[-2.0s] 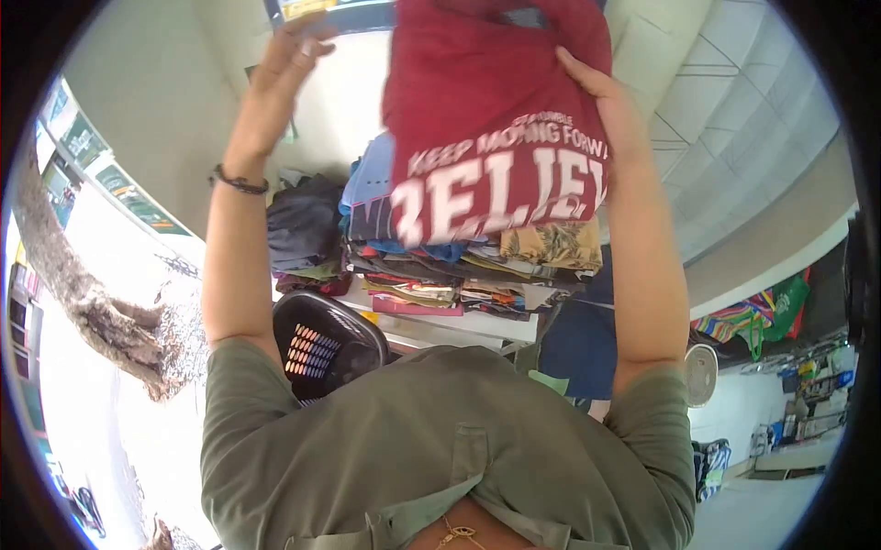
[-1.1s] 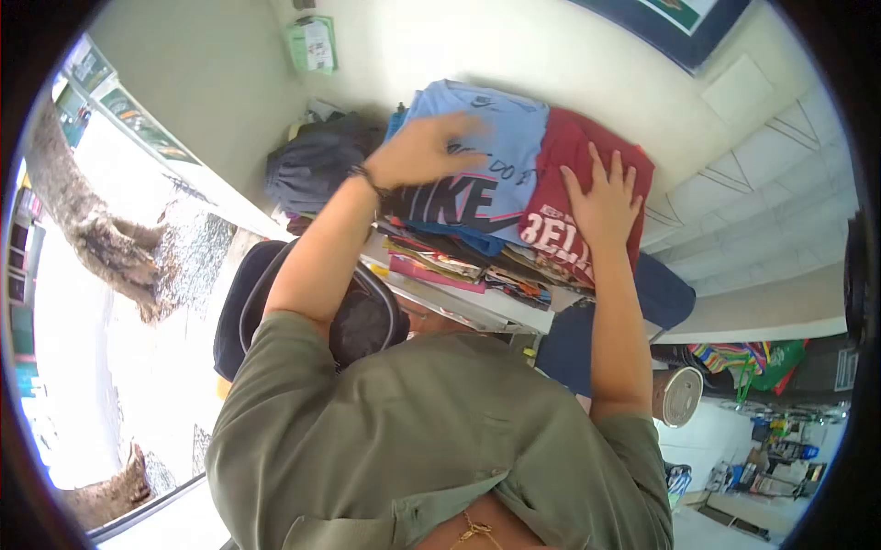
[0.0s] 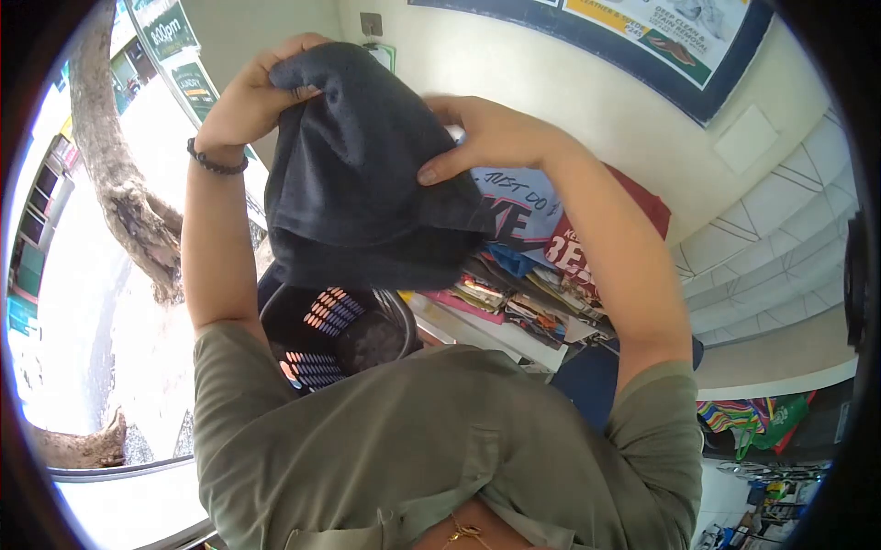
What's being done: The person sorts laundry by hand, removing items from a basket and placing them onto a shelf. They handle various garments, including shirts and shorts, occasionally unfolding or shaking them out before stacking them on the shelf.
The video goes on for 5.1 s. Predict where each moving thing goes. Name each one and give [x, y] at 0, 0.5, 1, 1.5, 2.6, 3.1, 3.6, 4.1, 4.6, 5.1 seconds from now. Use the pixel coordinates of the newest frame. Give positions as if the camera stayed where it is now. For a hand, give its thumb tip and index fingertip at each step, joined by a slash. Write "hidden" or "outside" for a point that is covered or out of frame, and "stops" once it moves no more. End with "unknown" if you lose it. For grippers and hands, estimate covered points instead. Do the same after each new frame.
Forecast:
dark gray shorts: [365, 172] [480, 97] [513, 189] [521, 203] [513, 167] [513, 167] [505, 161] [492, 177] stops
black plastic laundry basket: [337, 337] [337, 337] [337, 337] [337, 337] [328, 367] [316, 357] [307, 379] [326, 387] [292, 398] [297, 401]
left hand: [318, 87]/[340, 55] [478, 165]/[538, 155] [546, 192]/[548, 149] [517, 208]/[523, 183] [369, 429]/[345, 420] [362, 417]/[341, 416] [365, 421]/[353, 414] [384, 441]/[374, 425] [343, 458]/[340, 446] [335, 465]/[328, 454]
right hand: [430, 176]/[420, 124] [577, 124]/[560, 104] [616, 234]/[606, 215] [547, 397]/[545, 390] [491, 491]/[492, 487] [457, 419]/[455, 405] [468, 173]/[489, 144] [374, 219]/[374, 181] [371, 431]/[361, 419] [374, 437]/[366, 428]

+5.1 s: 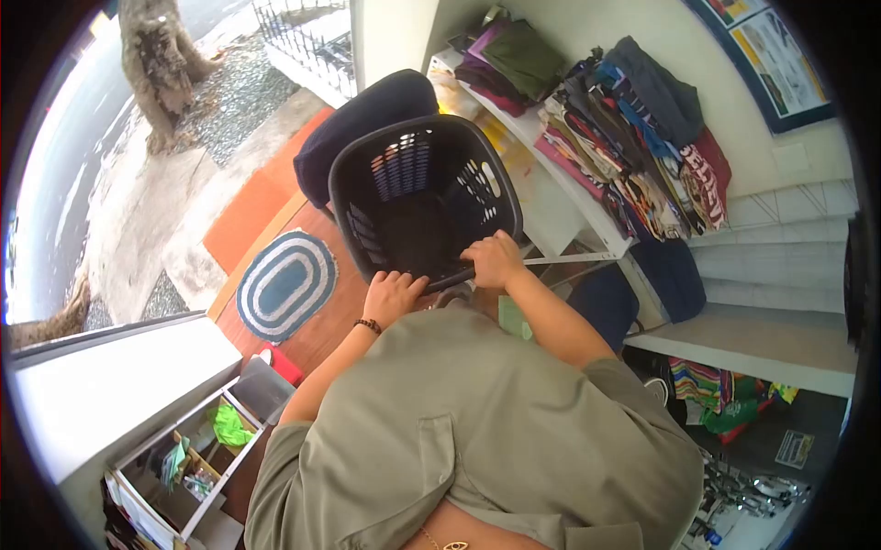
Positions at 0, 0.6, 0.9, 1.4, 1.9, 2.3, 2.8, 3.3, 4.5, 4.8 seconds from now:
black plastic laundry basket: [424, 203] [415, 196] [429, 177] [431, 155] [448, 140] [448, 140] [435, 155] stops
purple spray bottle: hidden hidden hidden hidden outside [516, 158] [609, 234] [562, 223] [594, 196] [603, 204]
left hand: [429, 298]/[424, 282] [425, 299]/[422, 282] [436, 281]/[432, 261] [422, 255]/[427, 244] [429, 212]/[428, 179] [493, 209]/[498, 178] [408, 225]/[420, 209] [410, 219]/[411, 212] [415, 212]/[422, 201] [416, 211]/[420, 199]
right hand: [476, 271]/[467, 260] [466, 231]/[464, 215] [531, 54]/[546, 46] [584, 29]/[598, 37] [589, 5]/outside [557, 120]/[590, 96] [654, 213]/[654, 220] [579, 184]/[583, 194] [630, 164]/[630, 169] [636, 171]/[636, 175]

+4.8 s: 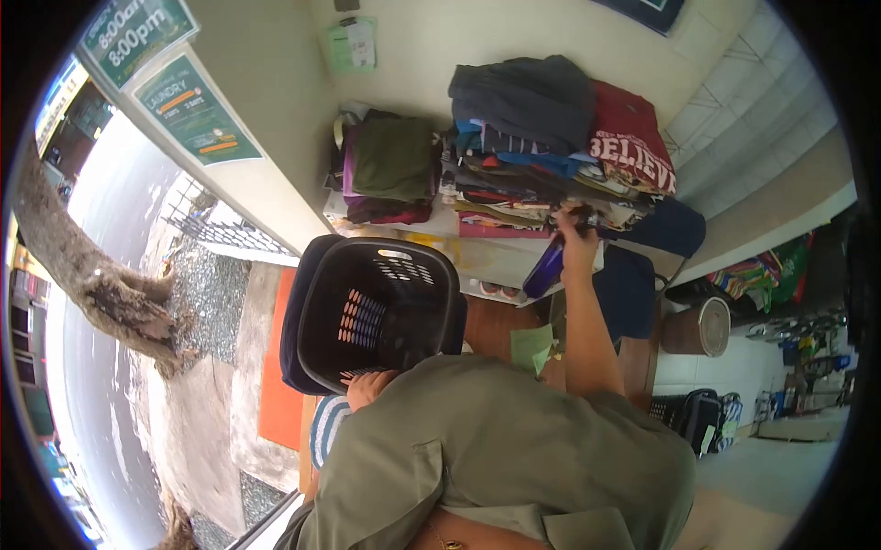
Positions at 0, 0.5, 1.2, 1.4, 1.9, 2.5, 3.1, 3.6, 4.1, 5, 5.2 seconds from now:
black plastic laundry basket: [379, 313] [376, 310] [375, 319] [377, 322] [376, 320] [385, 317] [403, 315] stops
purple spray bottle: [549, 261] [453, 247] [315, 154] [306, 180] [313, 177] stops
folded green and purple garments: [391, 158] [391, 158] [391, 158] [391, 158] [383, 160] [392, 153] [367, 126] [438, 101] [462, 191] [631, 117] [638, 120]
left hand: [397, 386]/[394, 374] [393, 383]/[385, 371] [385, 387]/[376, 374] [385, 387]/[376, 376] [385, 386]/[376, 373] [385, 393]/[379, 383] [398, 364]/[396, 351] [429, 169]/[396, 116] [356, 234]/[426, 185] [603, 114]/[603, 117] [602, 105]/[587, 94]
right hand: [558, 214]/[561, 213] [399, 216]/[416, 212] [301, 121]/[310, 115] [290, 166]/[296, 147] [386, 155]/[411, 134] [414, 151]/[426, 145] [388, 75]/[380, 84] [522, 9]/[495, 26] [514, 164]/[472, 131] [659, 132]/[654, 124] [664, 128]/[677, 105]

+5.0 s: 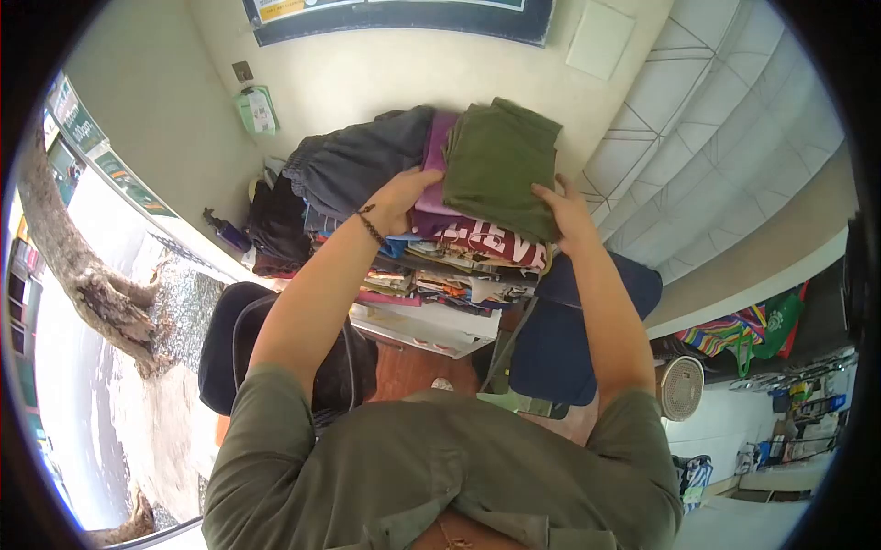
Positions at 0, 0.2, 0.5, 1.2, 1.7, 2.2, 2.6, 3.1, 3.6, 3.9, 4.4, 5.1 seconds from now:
folded green and purple garments: [496, 168] [498, 172] [480, 177] [461, 178] stops
black shorts: [278, 220] [278, 220] [278, 220] [278, 220] [278, 220] [278, 220] [278, 220] [286, 211] [233, 187] [209, 203] [291, 102] [364, 153]
green shirt with orange print: hidden hidden hidden hidden hidden hidden hidden hidden [262, 243] [271, 238] [282, 232] [294, 225]
left hand: [442, 172]/[454, 174] [431, 163]/[425, 150] [407, 164]/[392, 130] [338, 269]/[346, 268] [355, 266]/[355, 268] [365, 146]/[342, 119] [299, 168]/[295, 152] [300, 255]/[303, 237] [216, 137]/[215, 130] [183, 110]/[197, 94] [316, 164]/[334, 139] [278, 239]/[283, 224]
right hand: [536, 183]/[548, 171] [542, 177]/[573, 141] [456, 158]/[486, 115] [448, 175]/[466, 134] [452, 178]/[471, 135] [444, 155]/[474, 114] [443, 169]/[470, 133] [444, 167]/[471, 133] [403, 156]/[430, 107] [264, 190]/[251, 130] [384, 72]/[352, 63] [403, 148]/[401, 126]

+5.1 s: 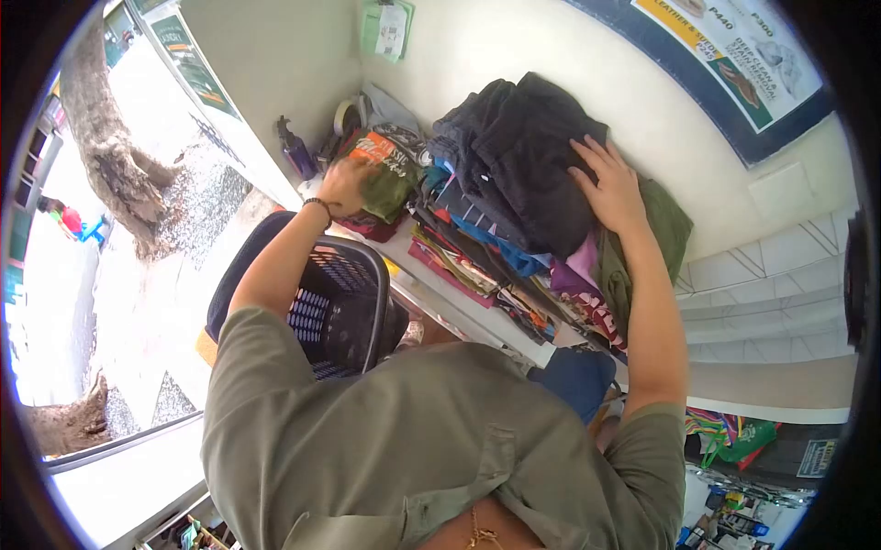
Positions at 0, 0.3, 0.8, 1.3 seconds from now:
green shirt with orange print: [379, 172] [379, 171] [377, 168] [338, 104]
left hand: [361, 185]/[373, 170] [360, 188]/[377, 174] [373, 207]/[392, 190] [324, 81]/[334, 63]
right hand: [573, 171]/[576, 142] [574, 170]/[576, 144] [574, 170]/[576, 143] [549, 154]/[575, 91]

